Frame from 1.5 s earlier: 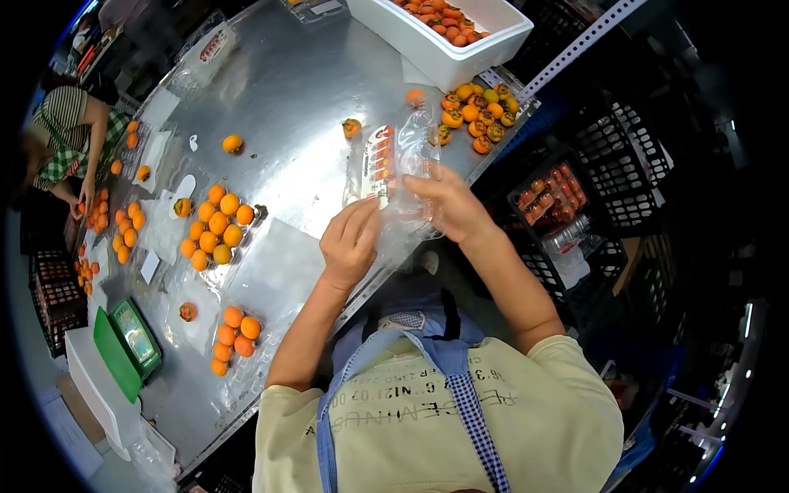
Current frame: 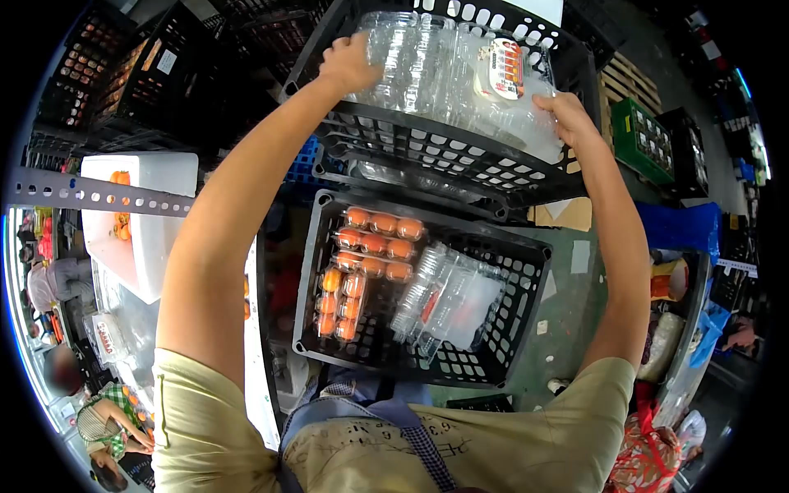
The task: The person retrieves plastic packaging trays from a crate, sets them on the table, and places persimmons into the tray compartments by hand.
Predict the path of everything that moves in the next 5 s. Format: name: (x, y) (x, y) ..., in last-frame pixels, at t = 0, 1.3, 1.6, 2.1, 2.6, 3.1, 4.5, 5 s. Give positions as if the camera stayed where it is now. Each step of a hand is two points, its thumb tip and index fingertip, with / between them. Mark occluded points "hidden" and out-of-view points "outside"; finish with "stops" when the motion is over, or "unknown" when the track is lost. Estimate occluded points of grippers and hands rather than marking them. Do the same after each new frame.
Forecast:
empty clear clamshell with label: (508, 86) (458, 110) (458, 110) (458, 110) (458, 110) hidden hidden hidden
clear clamshell tray of persimmons: (350, 306) (339, 315) (341, 318) (339, 322) (340, 328) (306, 381) (223, 438) (225, 434)
left hand: (380, 69)/(361, 33) (306, 204)/(311, 182) (289, 327)/(293, 316) (271, 373)/(272, 365) (266, 414)/(264, 406) (264, 425)/(262, 416) (233, 457)/(233, 447) (251, 450)/(250, 445)
right hand: (533, 98)/(533, 99) (368, 310)/(346, 301) (372, 313)/(345, 308) (351, 318)/(336, 314) (347, 323)/(332, 324) (319, 367)/(295, 368) (206, 428)/(215, 419) (233, 448)/(218, 440)

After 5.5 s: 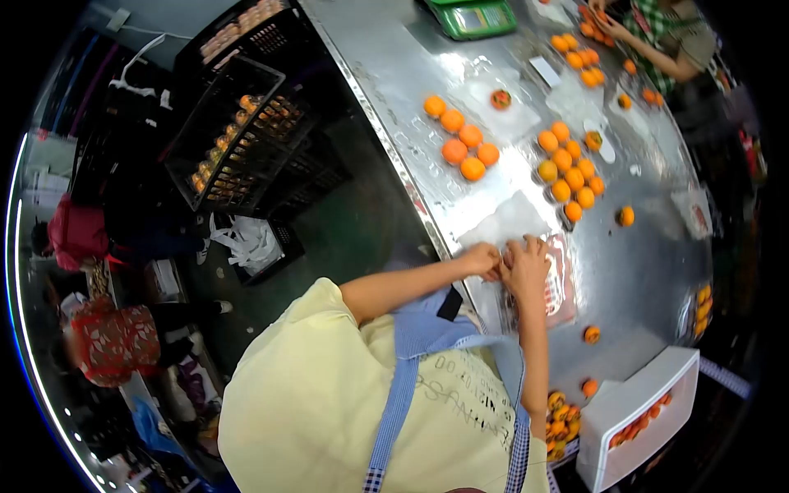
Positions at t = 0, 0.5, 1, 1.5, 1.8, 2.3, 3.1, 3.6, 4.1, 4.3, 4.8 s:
clear clamshell tray of persimmons: (542, 281) (538, 281) (533, 285) (536, 289) (530, 300) (523, 304) (521, 301) (532, 302) stops
left hand: (497, 260)/(500, 265) (506, 255)/(498, 261) (499, 257)/(497, 260) (498, 282)/(494, 279) (481, 260)/(471, 253) (565, 288)/(579, 281) (567, 282)/(577, 268) (574, 265)/(583, 254) (511, 235)/(515, 235) (505, 251)/(508, 248) (493, 274)/(498, 272)
right hand: (506, 264)/(512, 244) (506, 258)/(508, 248) (542, 262)/(544, 248) (615, 284)/(618, 283) (620, 273)/(622, 275) (611, 266)/(624, 264) (592, 330)/(603, 333) (587, 288)/(604, 286) (556, 311)/(567, 308) (550, 307)/(562, 303) (552, 308)/(564, 303)

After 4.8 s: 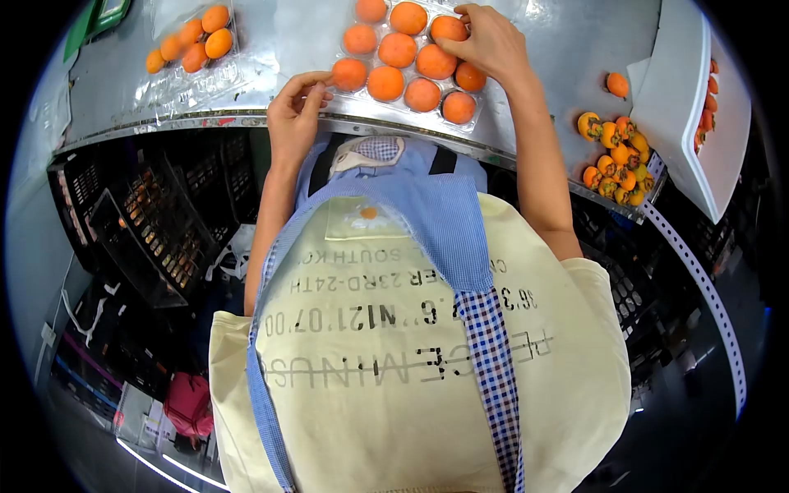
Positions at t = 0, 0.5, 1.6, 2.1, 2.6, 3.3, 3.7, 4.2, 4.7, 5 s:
orange persimmon: (448, 31) (448, 29) (345, 41) (343, 41) (346, 47) (343, 47) (343, 52) stops
left hand: (322, 87)/(328, 77) (304, 69)/(315, 63) (341, 60)/(345, 17) (319, 38)/(337, 18) (317, 32)/(337, 34) (345, 65)/(339, 25) (347, 70)/(341, 33) (343, 65)/(342, 27) (332, 50)/(344, 26) (338, 63)/(347, 31)
right hand: (452, 34)/(463, 15) (442, 33)/(463, 16) (356, 52)/(366, 27) (358, 51)/(364, 26) (373, 46)/(359, 48) (367, 38)/(368, 37) (346, 50)/(362, 40) (363, 38)/(365, 36) (361, 40)/(364, 38) (357, 38)/(358, 39)

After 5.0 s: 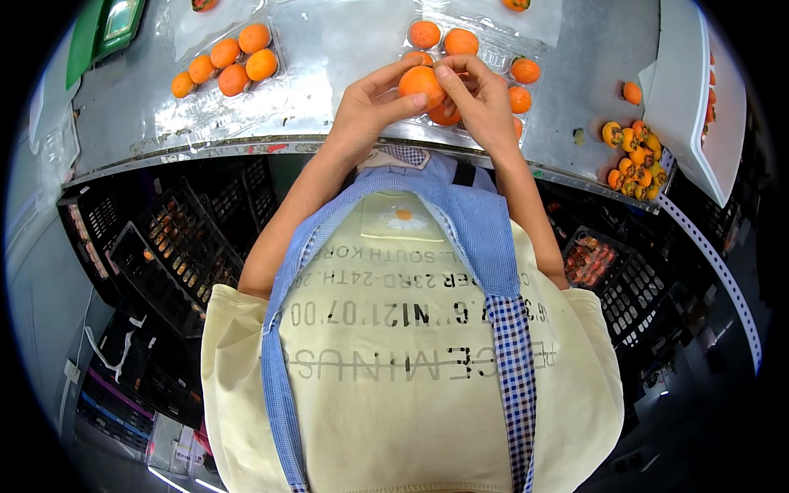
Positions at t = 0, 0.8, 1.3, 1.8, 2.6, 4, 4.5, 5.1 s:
orange persimmon: (422, 86) (419, 77) (415, 72) (418, 75) (422, 81) (407, 78) (396, 70) (415, 83)
left hand: (426, 97)/(421, 61) (428, 94)/(416, 57) (394, 60)/(424, 77) (403, 72)/(423, 62) (391, 65)/(422, 63) (406, 87)/(413, 56) (362, 58)/(421, 65) (427, 93)/(406, 69)
right hand: (439, 72)/(434, 71) (439, 68)/(432, 59) (417, 96)/(425, 52) (421, 102)/(430, 56) (444, 75)/(437, 62) (458, 85)/(457, 62) (449, 79)/(447, 59) (412, 107)/(419, 62)

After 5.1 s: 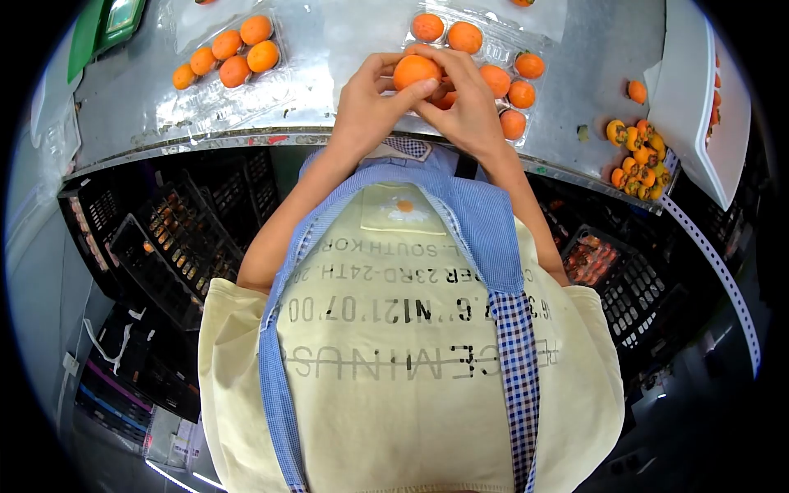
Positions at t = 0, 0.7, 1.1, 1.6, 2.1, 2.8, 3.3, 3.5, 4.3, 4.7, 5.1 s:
orange persimmon: (417, 75) (430, 71) (414, 68) (332, 64) (727, 124) hidden hidden hidden hidden hidden hidden
orange persimmon: (465, 37) (465, 37) (465, 37) (465, 37) (465, 37) (459, 38) (455, 38) (460, 40) (435, 40) (673, 79) hidden
left hand: (428, 85)/(407, 61) (422, 92)/(415, 61) (352, 70)/(349, 50) (261, 94)/(266, 78) (340, 73)/(348, 63) (406, 38)/(398, 41) (394, 41)/(388, 32) (392, 38)/(385, 25) (432, 65)/(430, 12) (411, 50)/(409, 15) (403, 47)/(404, 31)
right hand: (412, 99)/(421, 54) (419, 95)/(438, 51) (418, 78)/(409, 55) (339, 61)/(330, 50) (718, 89)/(701, 71) (458, 45)/(459, 22) (454, 49)/(463, 23) (459, 45)/(468, 25) (450, 42)/(432, 27) (686, 92)/(671, 66) (652, 57)/(649, 46)

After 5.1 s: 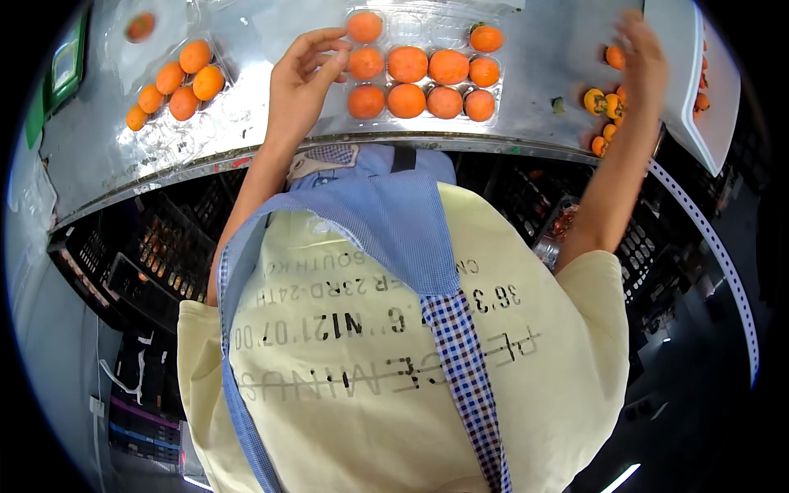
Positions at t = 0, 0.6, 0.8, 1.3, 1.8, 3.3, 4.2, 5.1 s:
orange persimmon: (406, 100) (403, 101) (401, 103) (406, 104) (400, 108) (382, 91) (377, 102) (280, 107)
left hand: (345, 54)/(345, 34) (313, 65)/(315, 52) (313, 70)/(314, 55) (315, 81)/(318, 67) (392, 152)/(394, 84) (350, 96)/(361, 68) (330, 96)/(377, 98) (283, 135)/(239, 91)
right hand: (634, 29)/(630, 15) (407, 111)/(410, 79) (402, 120)/(403, 86) (405, 119)/(406, 89) (415, 114)/(400, 80) (405, 92)/(386, 71) (395, 120)/(375, 65) (282, 135)/(288, 81)

